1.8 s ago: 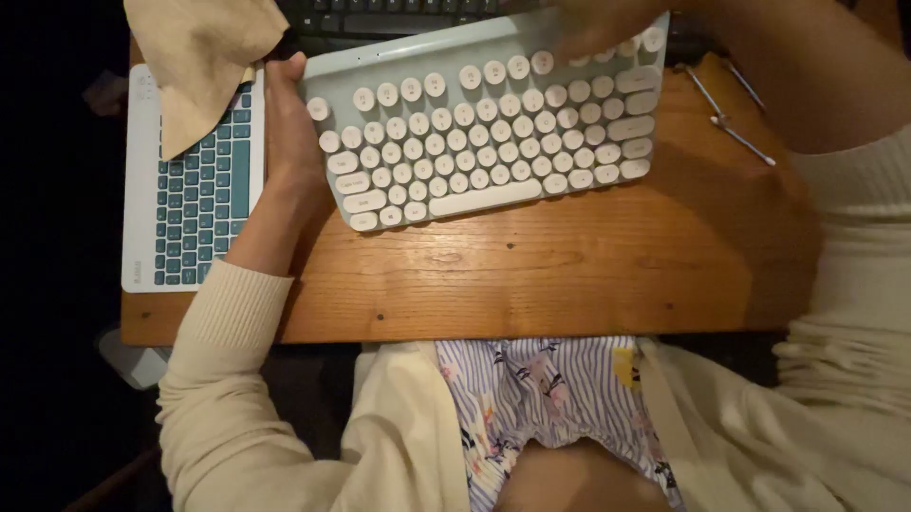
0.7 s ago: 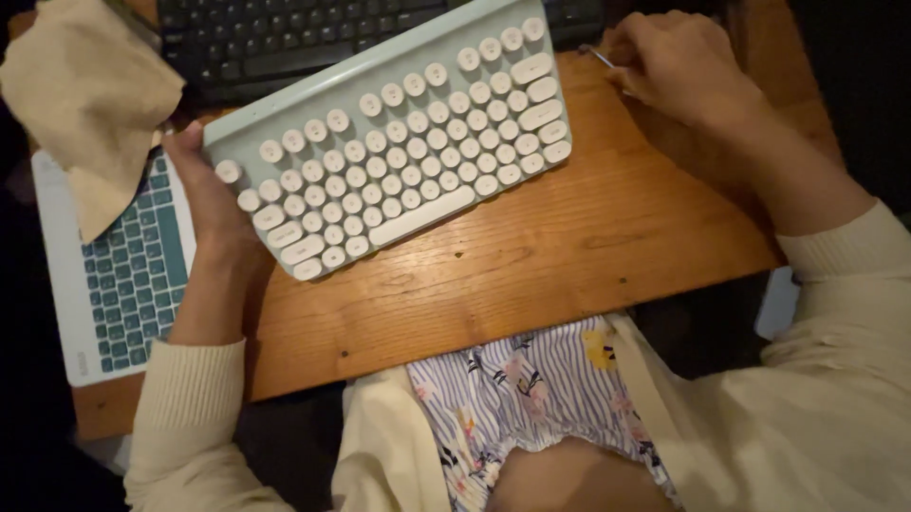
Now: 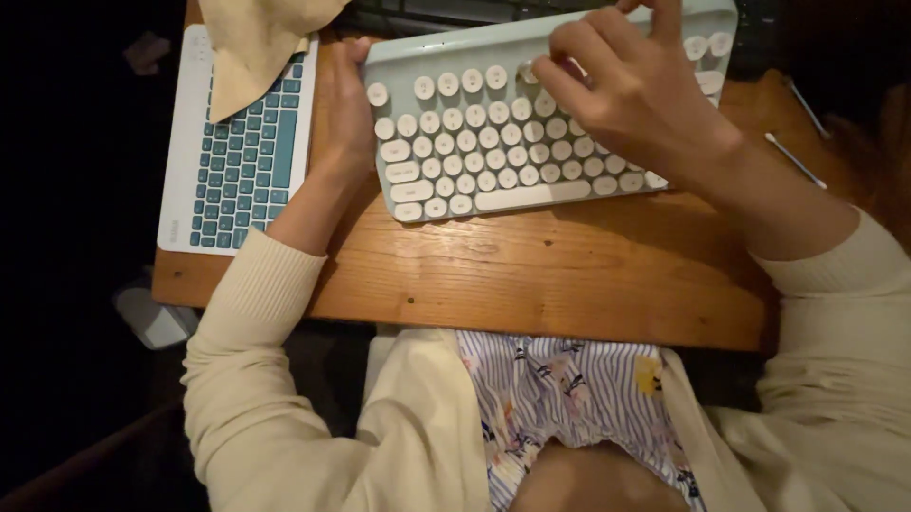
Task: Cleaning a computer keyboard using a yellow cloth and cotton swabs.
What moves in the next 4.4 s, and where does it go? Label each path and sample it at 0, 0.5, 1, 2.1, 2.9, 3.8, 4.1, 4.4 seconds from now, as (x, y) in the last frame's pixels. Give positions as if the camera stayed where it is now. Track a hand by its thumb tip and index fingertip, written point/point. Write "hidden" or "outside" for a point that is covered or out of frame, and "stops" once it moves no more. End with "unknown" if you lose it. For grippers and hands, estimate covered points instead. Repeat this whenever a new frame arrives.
mint green keyboard with round white keys: (544, 114) (544, 114) (541, 118) (525, 119) (521, 112) (528, 119) stops
blue cotton swab: (535, 65) (549, 75) (564, 85) (796, 88) (732, 137) stops
blue cotton swab: (807, 107) (807, 107) (807, 107) (807, 107) (792, 87) (560, 99) (531, 107) hidden
left hand: (351, 40)/(385, 55) (342, 38)/(382, 56) (344, 41)/(388, 54) (341, 52)/(387, 60) (337, 47)/(382, 54) (341, 50)/(366, 55) (331, 56)/(371, 62) (337, 53)/(368, 68)
right hand: (559, 65)/(548, 66) (529, 88)/(534, 91) (583, 76)/(583, 67) (794, 86)/(791, 79) (783, 95)/(801, 87) (567, 112)/(565, 88) (554, 99)/(555, 87) (538, 75)/(535, 75)

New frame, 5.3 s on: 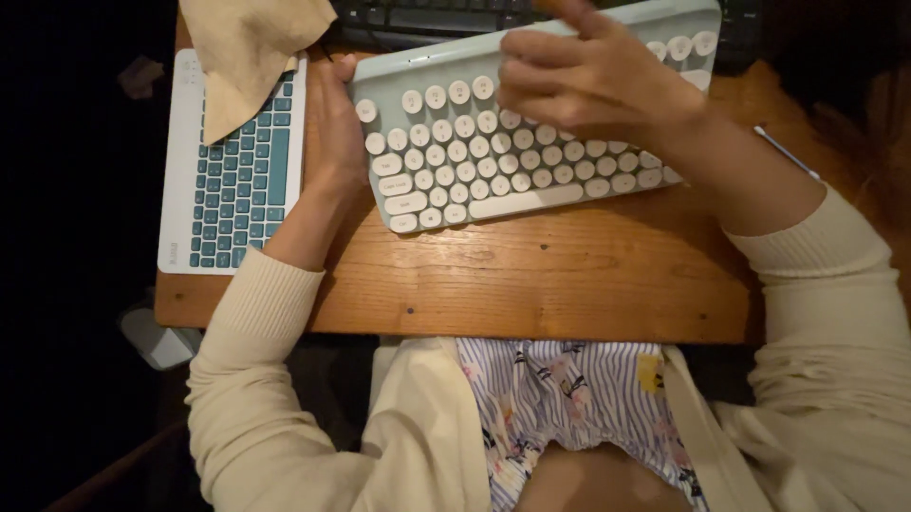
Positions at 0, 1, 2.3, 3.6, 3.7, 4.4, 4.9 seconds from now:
mint green keyboard with round white keys: (530, 119) (529, 120) (543, 119) (554, 130) (559, 131) (574, 149) (569, 144)
left hand: (344, 58)/(364, 67) (342, 60)/(371, 69) (314, 60)/(389, 81) (346, 73)/(428, 93) (366, 72)/(434, 97) (368, 65)/(456, 90) (357, 72)/(451, 109)
right hand: (512, 77)/(518, 82) (607, 43)/(598, 40) (429, 123)/(450, 127) (468, 101)/(442, 98) (452, 100)/(427, 97) (449, 126)/(420, 126) (446, 126)/(407, 132)

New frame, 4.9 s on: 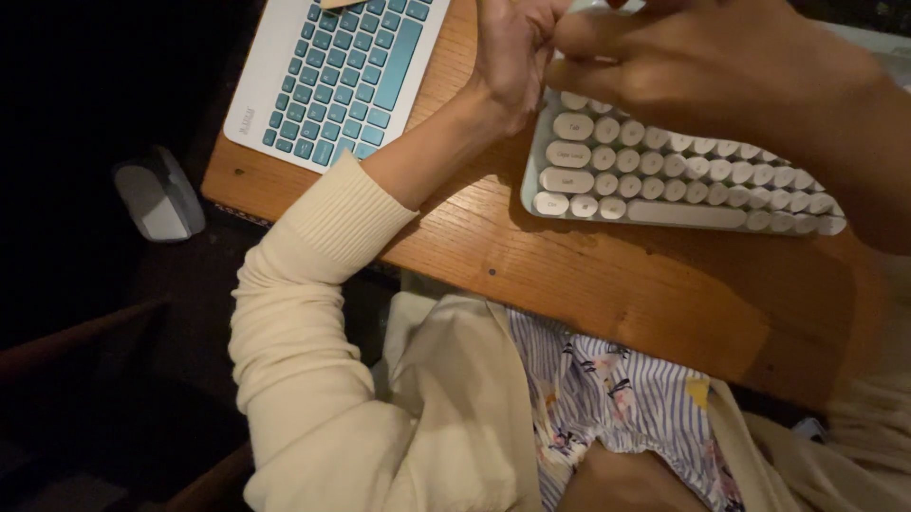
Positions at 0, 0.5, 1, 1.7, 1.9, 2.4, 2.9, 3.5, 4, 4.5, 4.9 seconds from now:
mint green keyboard with round white keys: (719, 131) (720, 125) (715, 109) (717, 115) (711, 115) (700, 110) (688, 103) (690, 105) (697, 102) (689, 103) (673, 103)
blue cotton swab: hidden hidden hidden hidden (512, 139) (574, 218) (584, 193) (561, 202) (575, 206) (588, 210) (597, 213)
left hand: outside/(591, 49) outside/(602, 22) outside/(580, 26) outside/(567, 13) outside/(565, 16) outside/(556, 7) outside outside/(529, 8) outside/(554, 3) outside/(536, 4) outside
right hand: (614, 67)/(565, 59) (600, 70)/(560, 66) (553, 131)/(560, 122) (540, 156)/(534, 143) (570, 119)/(537, 105) (601, 234)/(600, 215) (593, 221)/(596, 203) (575, 210)/(578, 178) (580, 115)/(572, 114) (536, 136)/(539, 135) (619, 239)/(611, 218)

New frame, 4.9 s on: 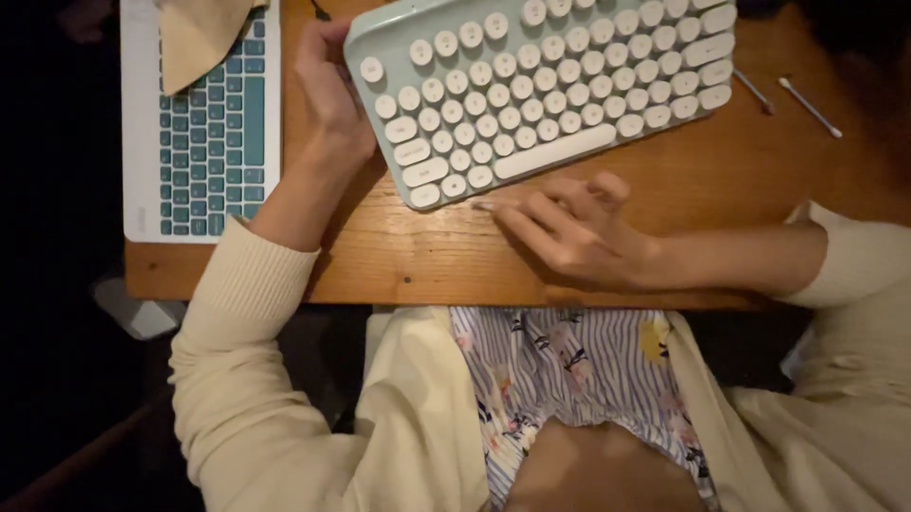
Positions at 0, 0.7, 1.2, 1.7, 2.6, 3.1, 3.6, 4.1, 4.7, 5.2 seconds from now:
mint green keyboard with round white keys: (544, 80) (545, 83) (546, 80) (545, 83) (537, 82) (530, 82) (517, 82) (516, 83) (506, 82) (496, 82)
blue cotton swab: (487, 208) (470, 218) (459, 225) (443, 210) (552, 170) (585, 160) (605, 154) (622, 149) (629, 132) (650, 128)
left hand: (330, 27)/(371, 25) (335, 21)/(368, 31) (338, 21)/(370, 37) (332, 28)/(380, 36) (326, 22)/(365, 35) (312, 23)/(357, 38) (303, 29)/(337, 48) (303, 36)/(342, 49) (271, 24)/(342, 38) (258, 13)/(328, 25)
right hand: (517, 226)/(499, 210) (478, 221)/(469, 190) (484, 257)/(474, 227) (459, 242)/(451, 209) (560, 193)/(565, 180) (597, 186)/(592, 169) (608, 165)/(615, 153) (619, 180)/(631, 179) (633, 150)/(641, 138) (687, 137)/(685, 116)

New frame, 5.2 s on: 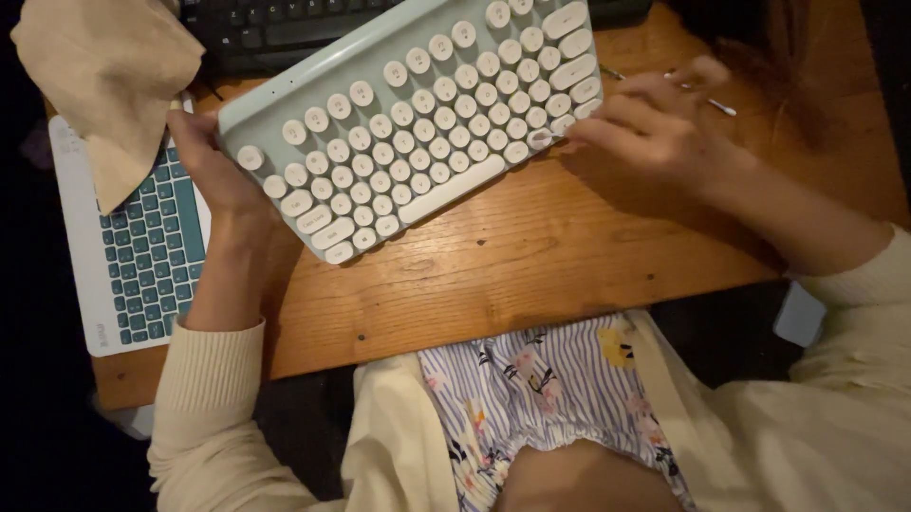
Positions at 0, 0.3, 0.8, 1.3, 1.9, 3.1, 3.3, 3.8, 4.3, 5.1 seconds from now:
mint green keyboard with round white keys: (416, 121) (414, 120) (418, 121) (417, 123) (417, 123) (408, 121) (402, 123) (404, 121) (381, 119) (385, 117)
blue cotton swab: (555, 138) hidden hidden hidden hidden hidden (575, 123) (584, 115) (602, 88) (595, 100)
left hand: (179, 109)/(246, 105) (188, 112)/(243, 108) (187, 106)/(245, 101) (181, 111)/(256, 105) (186, 109)/(248, 107) (156, 93)/(236, 113) (154, 101)/(237, 100) (156, 102)/(219, 116) (137, 94)/(221, 82) (143, 93)/(224, 87)
right hand: (591, 139)/(582, 122) (565, 133)/(547, 126) (544, 143)/(532, 138) (535, 145)/(529, 136) (513, 162)/(512, 140) (613, 128)/(608, 119) (598, 121)/(591, 113) (603, 117)/(603, 109) (634, 77)/(636, 70) (610, 105)/(619, 85)

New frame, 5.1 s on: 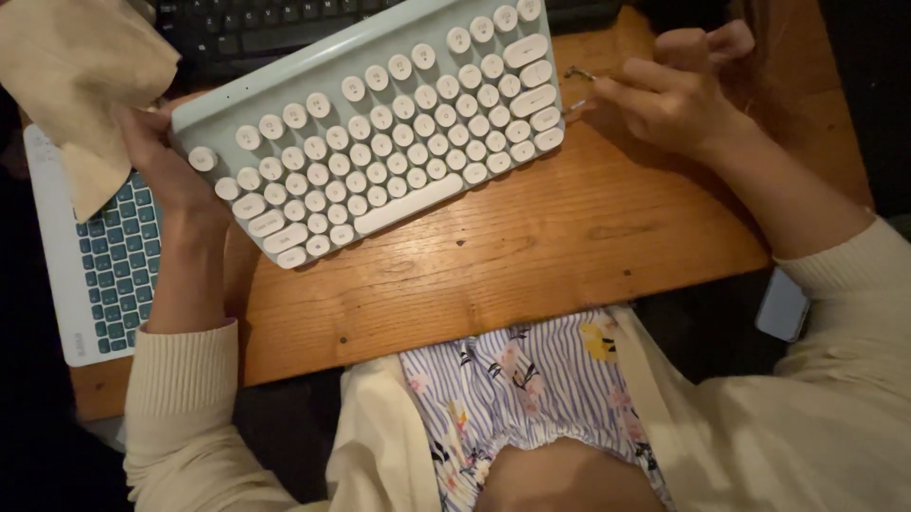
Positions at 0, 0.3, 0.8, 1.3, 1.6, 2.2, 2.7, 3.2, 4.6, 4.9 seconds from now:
mint green keyboard with round white keys: (373, 128) (372, 127) (378, 131) (382, 134) (383, 136) (389, 139) (393, 135) stops
blue cotton swab: (578, 107) (571, 112) (572, 109) (556, 71) (560, 72) (568, 47) (560, 34) (563, 34) hidden (609, 58)
left hand: (132, 111)/(212, 103) (127, 113)/(207, 101) (132, 119)/(214, 110) (148, 129)/(216, 116) (145, 128)/(220, 115) (151, 131)/(235, 116) (163, 127)/(227, 116) (166, 127)/(238, 116) (155, 121)/(230, 121) (146, 113)/(237, 109)
right hand: (594, 111)/(601, 91) (578, 115)/(588, 105) (590, 109)/(589, 101) (571, 80)/(577, 79) (572, 75)/(580, 77) (605, 31)/(599, 38) (592, 38)/(584, 40) (610, 35)/(590, 40) (575, 91)/(578, 79) (604, 106)/(609, 69)

